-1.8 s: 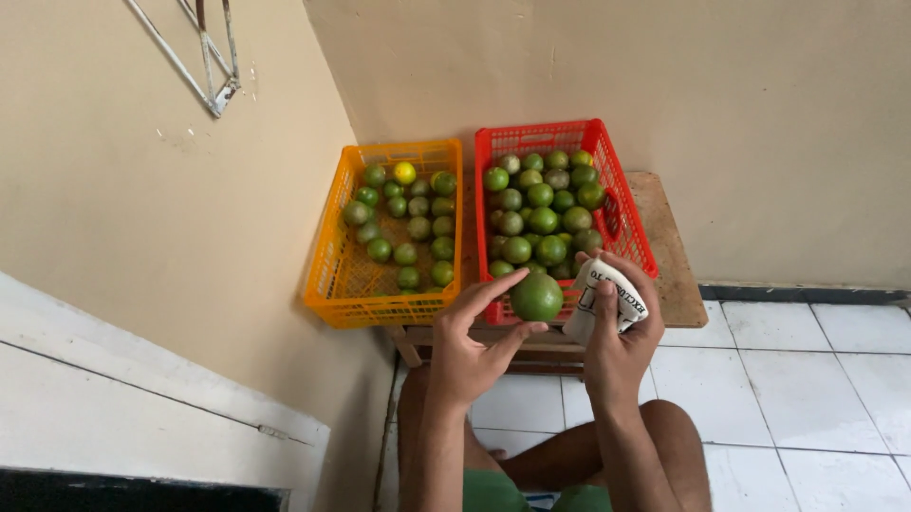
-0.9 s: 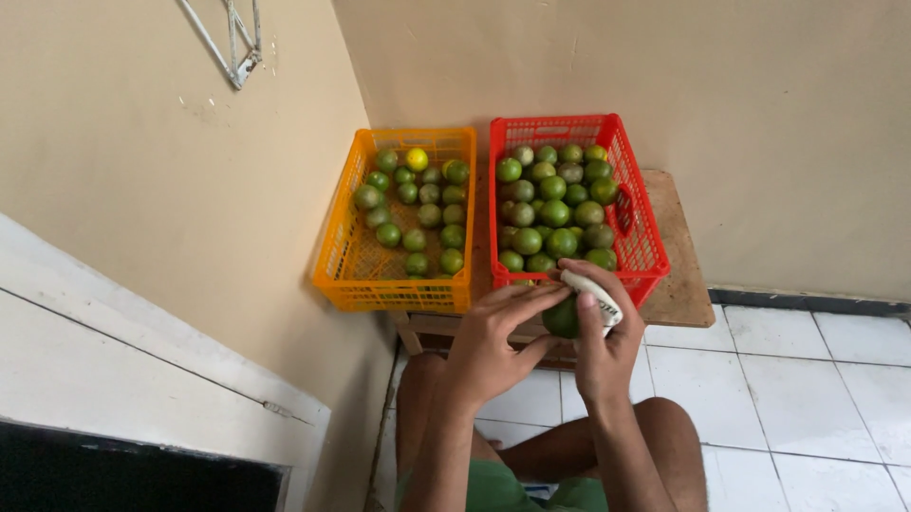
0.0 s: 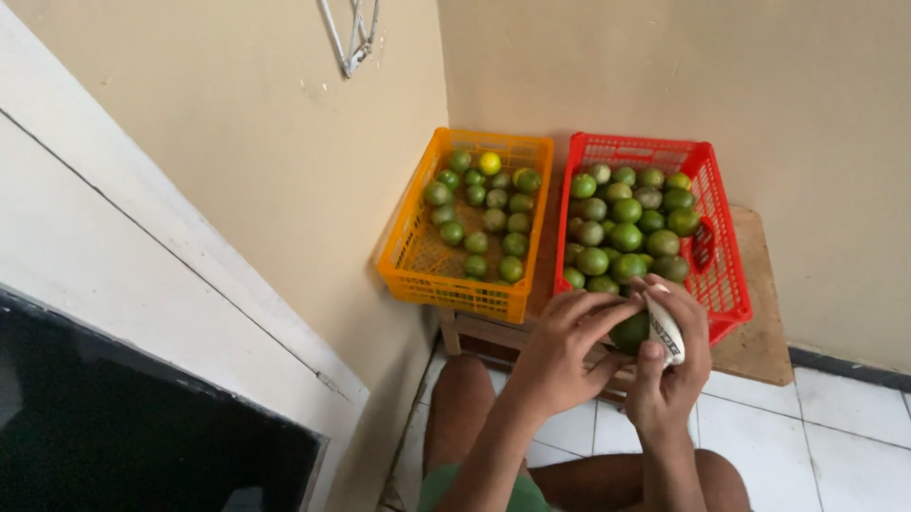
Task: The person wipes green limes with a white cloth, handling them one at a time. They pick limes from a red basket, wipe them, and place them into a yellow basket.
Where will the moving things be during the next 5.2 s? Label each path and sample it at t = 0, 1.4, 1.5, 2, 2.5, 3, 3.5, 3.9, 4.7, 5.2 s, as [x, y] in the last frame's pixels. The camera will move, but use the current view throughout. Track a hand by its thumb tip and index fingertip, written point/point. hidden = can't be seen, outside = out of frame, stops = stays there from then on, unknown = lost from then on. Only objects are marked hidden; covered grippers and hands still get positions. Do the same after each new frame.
large green lime: [631, 329] [642, 328] [640, 328] [644, 335] [645, 333] [630, 312] [629, 314] [619, 306] [605, 300] [608, 302]
white cloth with black lettering: [663, 329] [684, 322] [682, 328] [676, 341] [677, 336] [668, 325] [671, 325] [664, 330] [651, 336] [653, 337]
left hand: [627, 352]/[641, 301] [646, 355]/[649, 310] [636, 350]/[646, 312] [640, 356]/[638, 324] [649, 354]/[655, 302] [651, 344]/[624, 299] [640, 341]/[621, 297] [634, 334]/[612, 289] [618, 328]/[602, 282] [619, 327]/[606, 281]
right hand: [655, 344]/[650, 292] [681, 325]/[665, 289] [672, 328]/[660, 293] [657, 336]/[652, 303] [667, 346]/[652, 297] [657, 338]/[653, 288] [655, 328]/[651, 288] [648, 331]/[641, 294] [621, 316]/[631, 295] [624, 316]/[636, 296]

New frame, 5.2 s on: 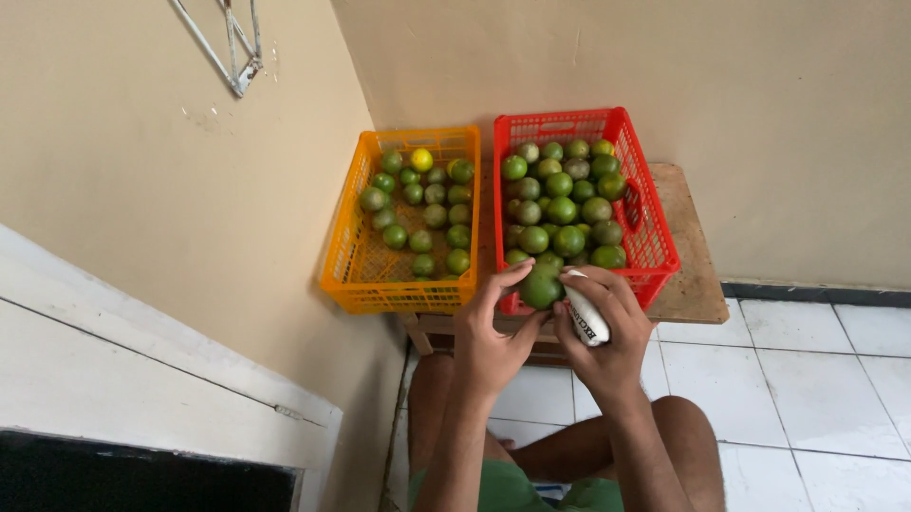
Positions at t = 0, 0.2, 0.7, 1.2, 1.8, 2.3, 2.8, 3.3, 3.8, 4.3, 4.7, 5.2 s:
large green lime: [539, 287] [540, 286] [539, 282] [548, 294] [579, 295] [567, 298] [579, 312] [589, 318] [586, 299] [577, 298] [588, 298] [584, 294]
white cloth with black lettering: [585, 314] [586, 315] [586, 314] [592, 317] [615, 287] [589, 304] [599, 292] [617, 300] [619, 293] [601, 303] [608, 303] [607, 286]
left hand: [555, 309]/[533, 268] [554, 308]/[530, 267] [551, 306]/[527, 266] [552, 316]/[544, 274] [580, 319]/[566, 260] [571, 313]/[569, 271] [576, 321]/[581, 283] [590, 337]/[584, 289] [584, 319]/[578, 284] [593, 322]/[570, 291] [604, 323]/[576, 289] [586, 316]/[590, 274]
right hand: [556, 298]/[563, 277] [555, 299]/[564, 278] [555, 297]/[564, 278] [559, 309]/[568, 280] [605, 281]/[598, 258] [561, 317]/[574, 264] [612, 304]/[581, 259] [630, 307]/[589, 268] [618, 306]/[591, 268] [622, 270]/[582, 256] [631, 267]/[582, 257] [632, 277]/[599, 249]

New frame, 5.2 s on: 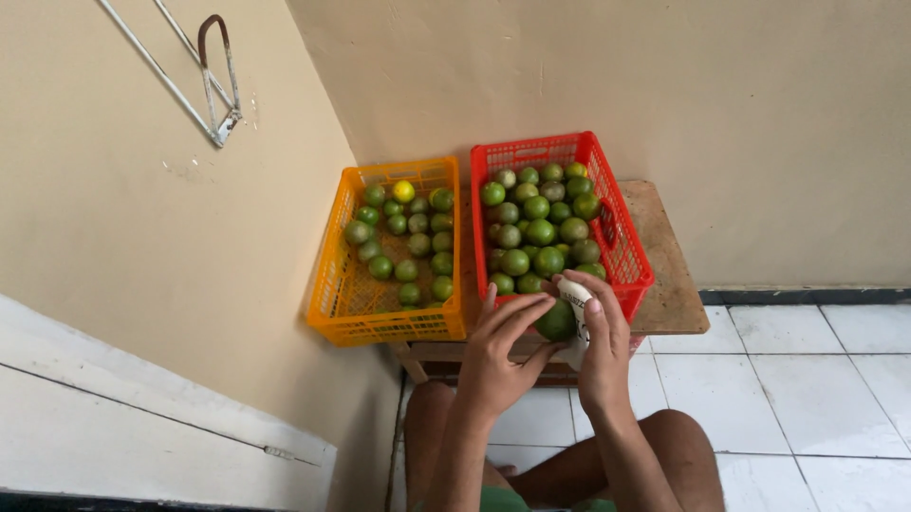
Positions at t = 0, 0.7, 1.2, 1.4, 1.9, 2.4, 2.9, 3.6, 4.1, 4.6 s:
left hand: [559, 339]/[558, 299] [554, 345]/[567, 310] [564, 351]/[561, 312] [554, 330]/[540, 293] [557, 338]/[548, 303] [563, 349]/[552, 303] [559, 351]/[556, 305] [556, 350]/[557, 309] [560, 350]/[561, 311] [561, 342]/[555, 299]
right hand: [598, 299]/[568, 272] [594, 296]/[555, 281] [603, 295]/[555, 283] [581, 309]/[563, 274] [566, 324]/[554, 291] [591, 307]/[560, 286] [585, 308]/[556, 288] [578, 315]/[546, 288] [582, 313]/[550, 289] [585, 317]/[562, 281]

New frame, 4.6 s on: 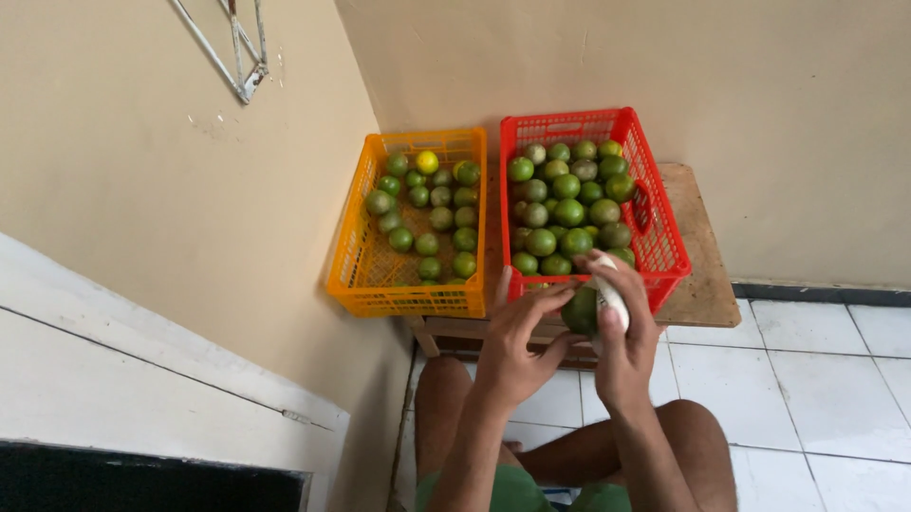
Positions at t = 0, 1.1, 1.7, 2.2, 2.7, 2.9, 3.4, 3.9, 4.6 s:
large green lime: [582, 310] [579, 307] [563, 301] [530, 287] [575, 298] [582, 307] [573, 311] [578, 308] [585, 313]
white cloth with black lettering: [611, 294] [604, 309] [604, 310] [643, 206] [600, 275] [607, 285] [598, 290] [601, 287] [609, 292]
left hand: [581, 329]/[578, 285] [590, 330]/[569, 296] [571, 326]/[558, 285] [545, 310]/[518, 278] [583, 316]/[581, 270] [584, 329]/[590, 281] [583, 333]/[577, 284] [585, 331]/[582, 283] [597, 338]/[589, 289]
right hand: [610, 306]/[588, 266] [629, 287]/[592, 259] [636, 287]/[609, 259] [623, 195]/[612, 180] [596, 276]/[571, 240] [608, 289]/[580, 254] [602, 291]/[576, 259] [603, 289]/[579, 256] [615, 295]/[594, 271]

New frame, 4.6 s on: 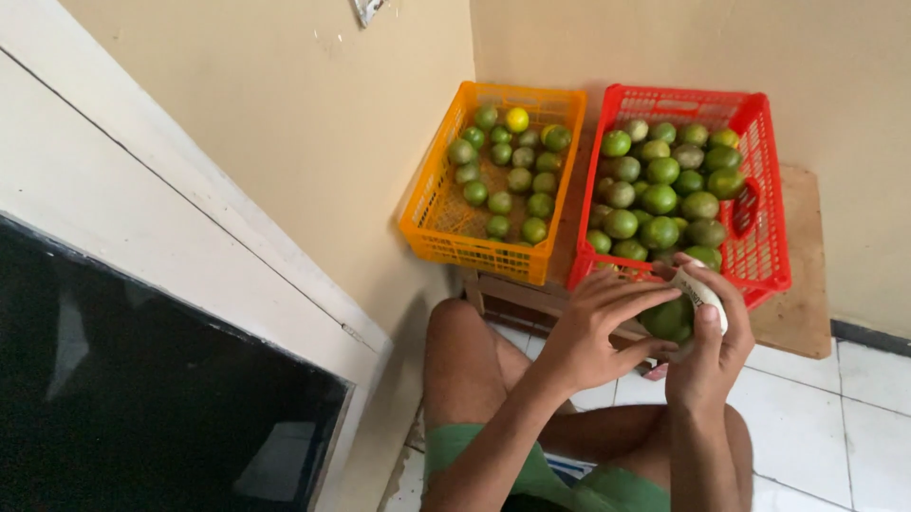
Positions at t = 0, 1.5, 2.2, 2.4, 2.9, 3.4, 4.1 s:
left hand: [670, 342]/[676, 290] [661, 324]/[669, 281] [657, 327]/[669, 285] [660, 331]/[666, 285] [667, 346]/[675, 300] [659, 332]/[680, 286] [661, 334]/[675, 285]
right hand: [710, 304]/[688, 272] [709, 304]/[683, 270] [708, 310]/[683, 275] [701, 315]/[687, 281] [720, 311]/[687, 274] [699, 307]/[688, 269] [690, 306]/[675, 272]

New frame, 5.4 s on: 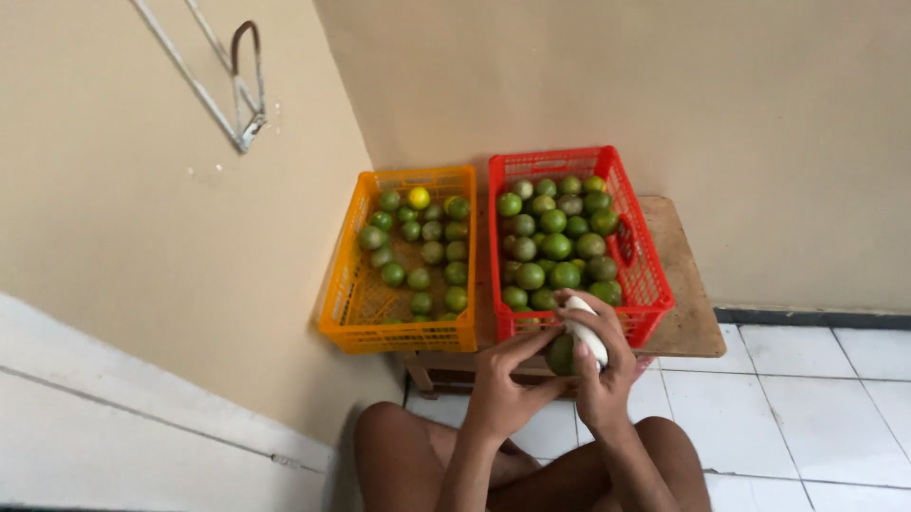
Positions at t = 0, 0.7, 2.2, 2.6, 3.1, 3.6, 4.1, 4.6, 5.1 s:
large green lime: [564, 353] [570, 350] [566, 348] [558, 354] [558, 343] [562, 347] [540, 300] hidden hidden
white cloth with black lettering: [587, 333] [599, 348] [585, 352] [582, 347] [585, 335] [590, 335] [635, 250] [606, 252] [608, 250]
left hand: [575, 377]/[561, 324] [580, 374]/[565, 326] [577, 372]/[558, 330] [568, 372]/[558, 333] [568, 354]/[560, 317] [580, 367]/[567, 319] [557, 325]/[534, 276] [557, 298]/[568, 286] [552, 291]/[566, 273]
right hand: [580, 339]/[558, 313] [607, 339]/[584, 313] [603, 330]/[564, 303] [557, 374]/[551, 332] [573, 355]/[562, 310] [573, 346]/[567, 305] [620, 236]/[613, 224] [592, 242]/[600, 237] [595, 241]/[604, 237]

